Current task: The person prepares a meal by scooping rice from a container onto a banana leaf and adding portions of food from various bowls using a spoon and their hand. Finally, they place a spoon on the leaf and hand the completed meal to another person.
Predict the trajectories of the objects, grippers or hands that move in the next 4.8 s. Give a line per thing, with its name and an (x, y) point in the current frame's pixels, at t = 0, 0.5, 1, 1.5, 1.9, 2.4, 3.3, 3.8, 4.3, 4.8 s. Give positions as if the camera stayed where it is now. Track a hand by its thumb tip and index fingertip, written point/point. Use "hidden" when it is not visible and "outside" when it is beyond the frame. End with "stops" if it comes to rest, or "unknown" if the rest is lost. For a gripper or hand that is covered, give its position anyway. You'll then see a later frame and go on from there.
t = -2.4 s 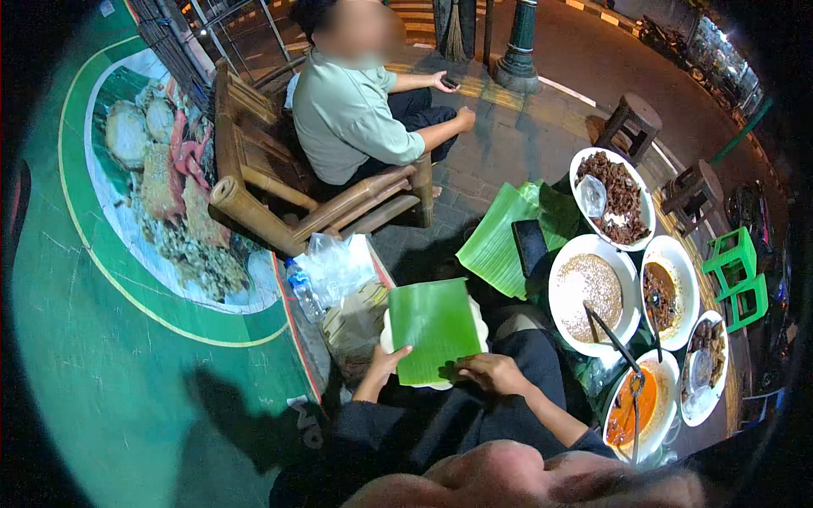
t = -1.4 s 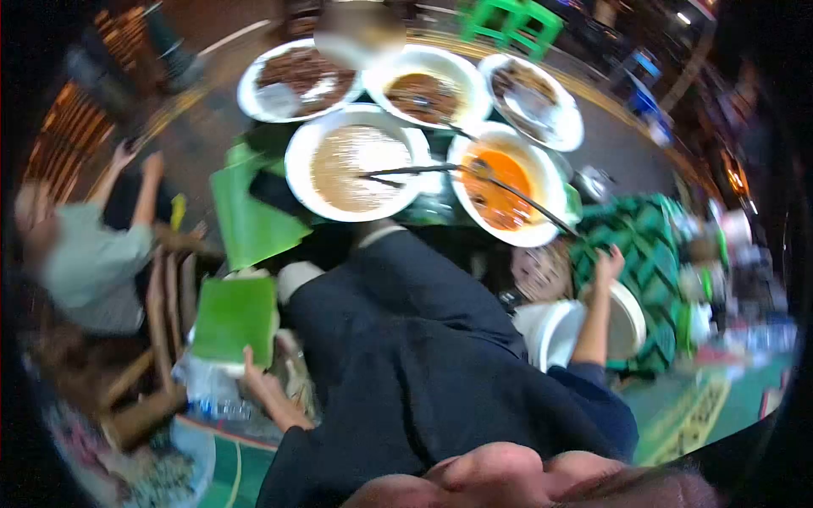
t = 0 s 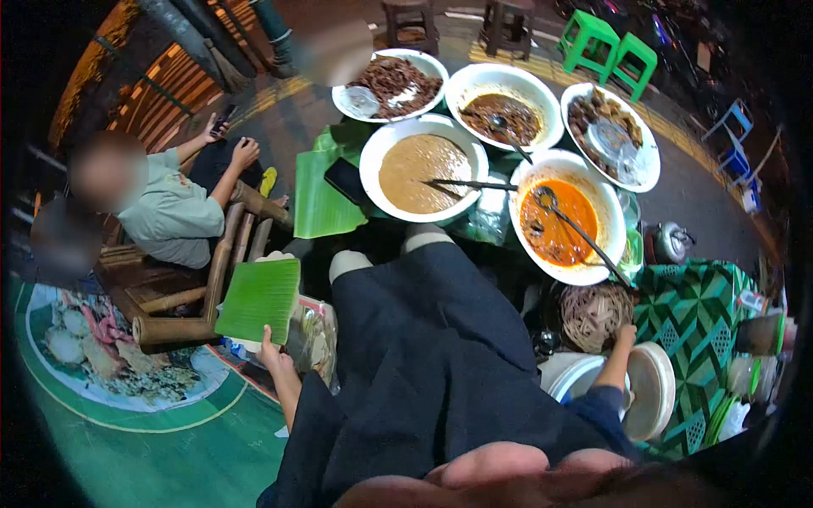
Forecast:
banana leaf on white scalloped paper liner: (259, 301) (281, 305) (280, 302) (227, 319) (330, 291) (336, 290) (327, 270) (326, 204) (502, 256) (568, 324)
woven rattan plate: (596, 316) (535, 310) (438, 296) (314, 274) (333, 296) (341, 294) (332, 275) (404, 264) (483, 251) (553, 317)
left hand: (268, 323)/(265, 322) (284, 325)/(278, 325) (281, 321)/(275, 322) (230, 343)/(226, 344) (316, 312)/(313, 309) (314, 311)/(307, 303) (314, 301)/(313, 288) (307, 230)/(307, 225) (458, 273)/(452, 245) (540, 322)/(547, 299)
right hand: (623, 326)/(629, 326) (596, 282)/(598, 283) (615, 191)/(619, 183) (348, 240)/(343, 212) (359, 245)/(377, 268) (363, 269)/(369, 267) (364, 259)/(366, 250) (576, 299)/(580, 299) (597, 402)/(598, 408) (586, 383)/(580, 388)

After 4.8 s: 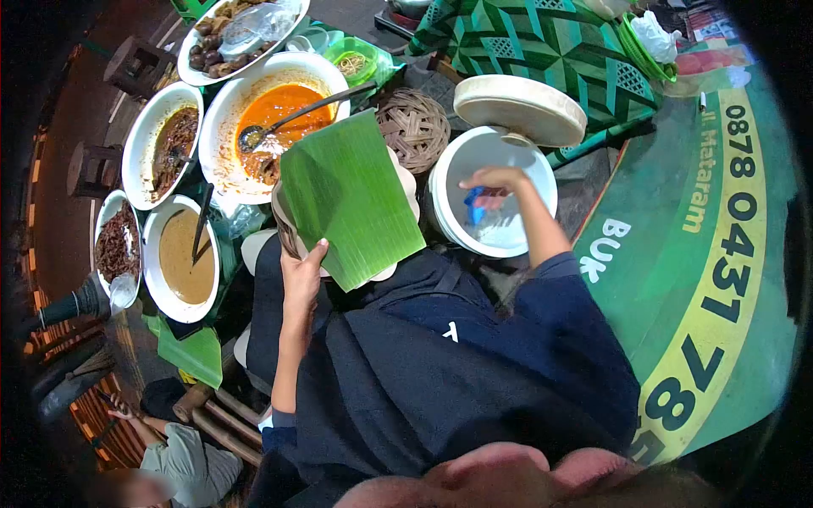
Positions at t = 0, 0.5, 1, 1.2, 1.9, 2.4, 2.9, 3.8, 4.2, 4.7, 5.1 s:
banana leaf on white scalloped paper liner: (351, 199) (377, 192) (389, 193) stops
woven rattan plate: (340, 210) (366, 199) (378, 200) stops
blue plastic rice scoop: (475, 203) (493, 172) (483, 187) (464, 199) (488, 191) (484, 198) (463, 179) (463, 191) (464, 181) (458, 201) (467, 198)
left hand: (324, 239)/(307, 216) (348, 225)/(333, 199) (360, 226)/(346, 203) (362, 226)/(348, 203) (364, 229)/(348, 210) stops
right hand: (466, 181)/(473, 185) (505, 175)/(507, 167) (496, 191)/(498, 191) (478, 202)/(482, 200) (501, 195)/(502, 196) (487, 205)/(489, 211) (480, 186)/(477, 181) (484, 189)/(485, 191) (485, 182)/(486, 177) (469, 213)/(471, 215) (474, 205)/(478, 210)

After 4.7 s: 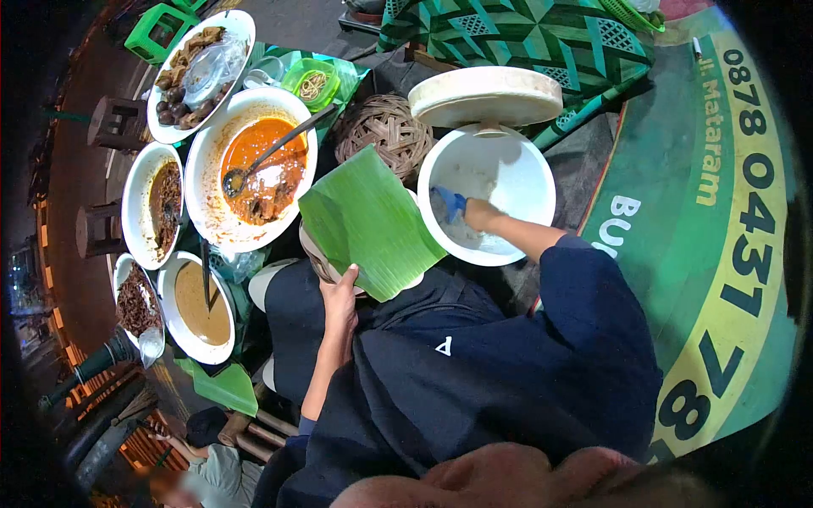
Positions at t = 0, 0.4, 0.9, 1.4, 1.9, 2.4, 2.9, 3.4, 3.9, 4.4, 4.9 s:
banana leaf on white scalloped paper liner: (371, 224) (368, 223) (370, 221) (369, 220) (321, 226) (287, 254) (303, 230) (309, 230) (279, 248) stops
woven rattan plate: (362, 230) (361, 229) (362, 228) (361, 227) (314, 237) (289, 263) hidden hidden hidden hidden hidden
blue plastic rice scoop: (452, 203) (459, 201) (469, 199) (457, 201) (470, 186) (288, 258) (319, 257) (337, 171) (476, 168) (487, 186) (455, 203)
mound of white rice: hidden hidden hidden hidden (450, 183) (292, 285) (308, 248) (310, 242) (279, 267) stops
left hand: (357, 265)/(337, 249) (354, 264)/(336, 248) (358, 262)/(340, 247) (355, 262)/(337, 248) (311, 276)/(297, 259) (292, 295)/(275, 276) (302, 280)/(288, 258) (299, 283)/(294, 268) (265, 307)/(263, 296) (265, 310)/(270, 302) (269, 309)/(272, 300)
right hand: (467, 213)/(469, 213) (469, 205)/(473, 210) (492, 199)/(492, 197) (464, 206)/(469, 210) (503, 208)/(495, 204) (354, 248)/(309, 229) (369, 257)/(348, 223) (397, 187)/(387, 149) (494, 174)/(493, 163) (503, 180)/(501, 175) (470, 206)/(475, 203)

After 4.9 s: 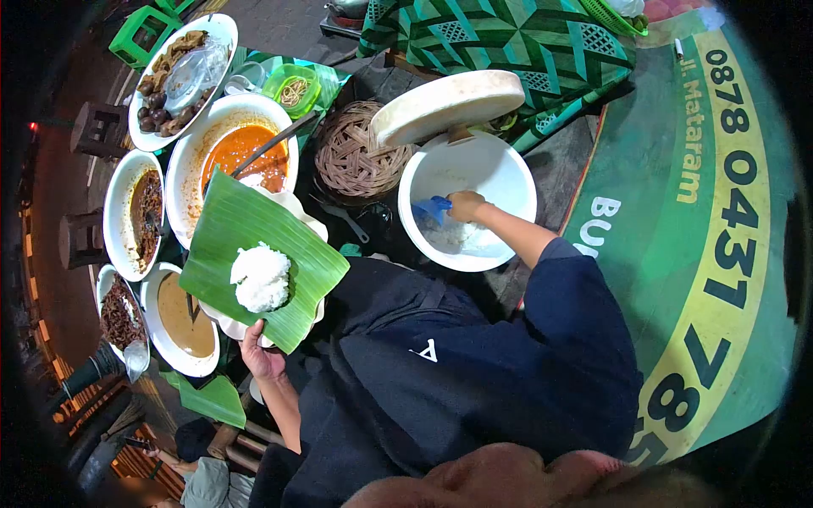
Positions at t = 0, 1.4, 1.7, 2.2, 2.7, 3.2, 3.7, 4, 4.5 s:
banana leaf on white scalloped paper liner: (263, 259) (249, 260) (236, 278) (199, 427) (260, 479) (235, 465) (178, 422) (163, 383) (159, 367)
blue plastic rice scoop: (436, 208) (253, 266) (431, 172) hidden hidden hidden hidden hidden hidden
mound of white rice: (260, 278) (261, 275) (248, 291) (209, 428) (268, 479) (243, 466) (185, 423) (169, 382) (167, 367)
clear plastic serving bag: (136, 358) (136, 358) (136, 358) (136, 358) (136, 361) (108, 301) (123, 319) (131, 294) (142, 362)
left hand: (254, 319)/(256, 311) (264, 313)/(247, 288) (252, 332)/(240, 308) (236, 446)/(231, 442) (287, 488)/(284, 483) (261, 480)/(259, 473) (205, 441)/(201, 437) (188, 401)/(183, 396) (185, 387)/(181, 383)
right hand: (451, 211)/(455, 208) (308, 274)/(283, 233) (505, 207)/(482, 161) (301, 281)/(312, 263) (131, 375)/(127, 373) (104, 326)/(105, 309) (118, 333)/(111, 333) (118, 307)/(124, 308) (141, 369)/(137, 366)

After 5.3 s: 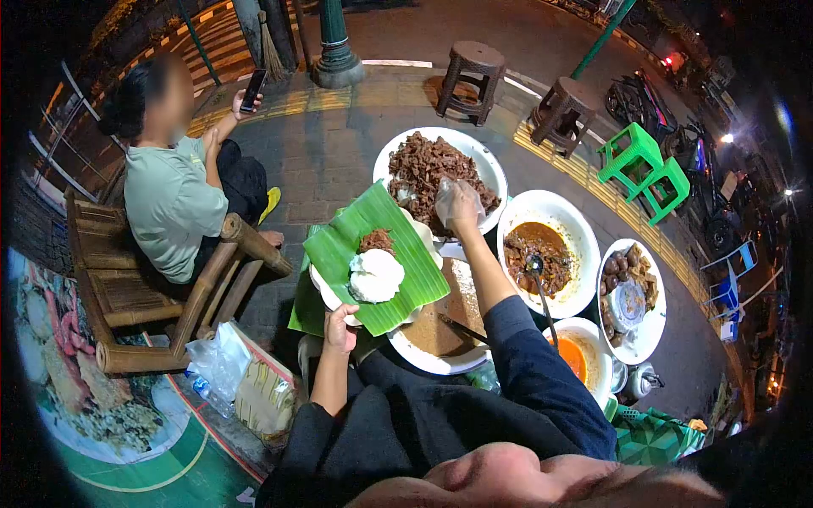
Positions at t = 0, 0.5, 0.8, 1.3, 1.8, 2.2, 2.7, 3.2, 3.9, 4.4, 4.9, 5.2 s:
banana leaf on white scalloped paper liner: (376, 259) (385, 261) (390, 262) (368, 266) (358, 267) (355, 271) (354, 280) (391, 284) (401, 286) (407, 288) (439, 289) (462, 287)
mound of white rice: (376, 276) (384, 277) (389, 275) (368, 284) (359, 284) (358, 288) (351, 299) (385, 304) (393, 304) (400, 304) (433, 305) (457, 303)
clear plastic serving bag: (457, 202) (475, 197) (443, 212) (407, 235) (410, 196) (417, 200) stops
portion of brown shredded food: (376, 241) (384, 242) (389, 243) (364, 249) (358, 251) (358, 253) (359, 263) (399, 265) (408, 268) (416, 269) (448, 272) (471, 272)
long dark metal serving spoon: (542, 296) (542, 296) (542, 296) (542, 296) (542, 296) (542, 296) (542, 296) (562, 281) (558, 269) (572, 297) (541, 296) (546, 297)
left hand: (353, 305)/(352, 289) (360, 304)/(359, 289) (364, 304)/(364, 288) (348, 313)/(347, 300) (335, 314)/(335, 301) (324, 310)/(332, 300) (313, 319)/(319, 305) (343, 318)/(352, 303) (354, 318)/(360, 299) (360, 316)/(367, 299) (394, 324)/(402, 311) (422, 324)/(427, 318)
right hand: (451, 186)/(450, 181) (463, 184)/(460, 188) (427, 211)/(419, 204) (410, 230)/(400, 208) (401, 194)/(402, 191) (415, 209)/(409, 206) (557, 276)/(564, 273) (584, 305)/(582, 300) (580, 292)/(574, 283) (595, 306)/(594, 307) (558, 315)/(556, 311) (570, 314)/(566, 312)

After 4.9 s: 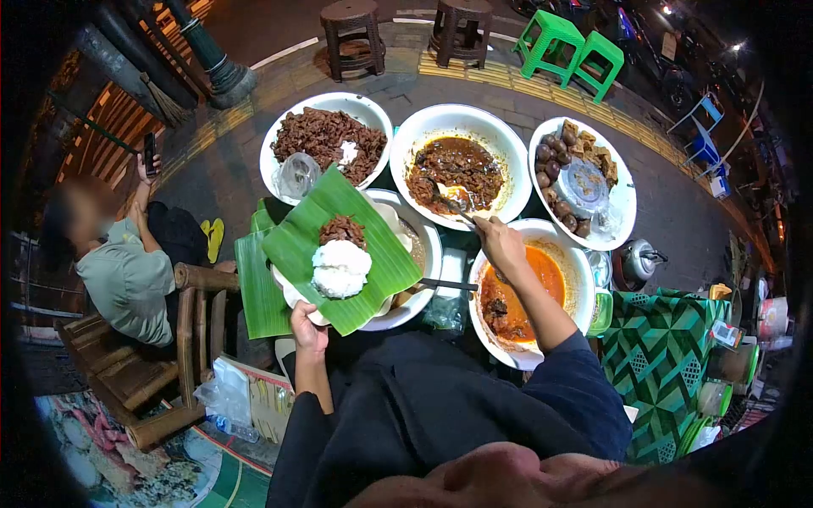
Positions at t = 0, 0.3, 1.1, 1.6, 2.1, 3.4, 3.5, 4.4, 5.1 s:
banana leaf on white scalloped paper liner: (340, 250) (359, 240) (367, 214) (332, 227) (312, 239) (356, 216) (354, 216) (326, 239) (355, 220)
mound of white rice: (340, 268) (361, 257) (370, 230) (332, 241) (314, 254) (360, 231) (358, 232) (327, 254) (356, 234)
portion of brown shredded food: (342, 231) (361, 222) (363, 196) (328, 206) (311, 217) (353, 198) (352, 198) (326, 218) (358, 199)
long dark metal serving spoon: (462, 213) (469, 213) (435, 189) (490, 195) (464, 199) (435, 207) (433, 200) (456, 212) (470, 188)
left hand: (310, 300)/(314, 285) (335, 291)/(337, 282) (352, 270)/(351, 253) (315, 283)/(314, 265) (298, 292)/(298, 294) (341, 269)/(342, 253) (340, 271)/(342, 255) (307, 288)/(308, 281) (331, 271)/(331, 255)
right hand: (483, 226)/(481, 223) (497, 221)/(494, 220) (495, 235)/(485, 216) (524, 202)/(523, 201) (487, 207)/(486, 205) (491, 240)/(481, 219) (491, 243)/(482, 222) (488, 223)/(486, 218) (511, 228)/(505, 211)

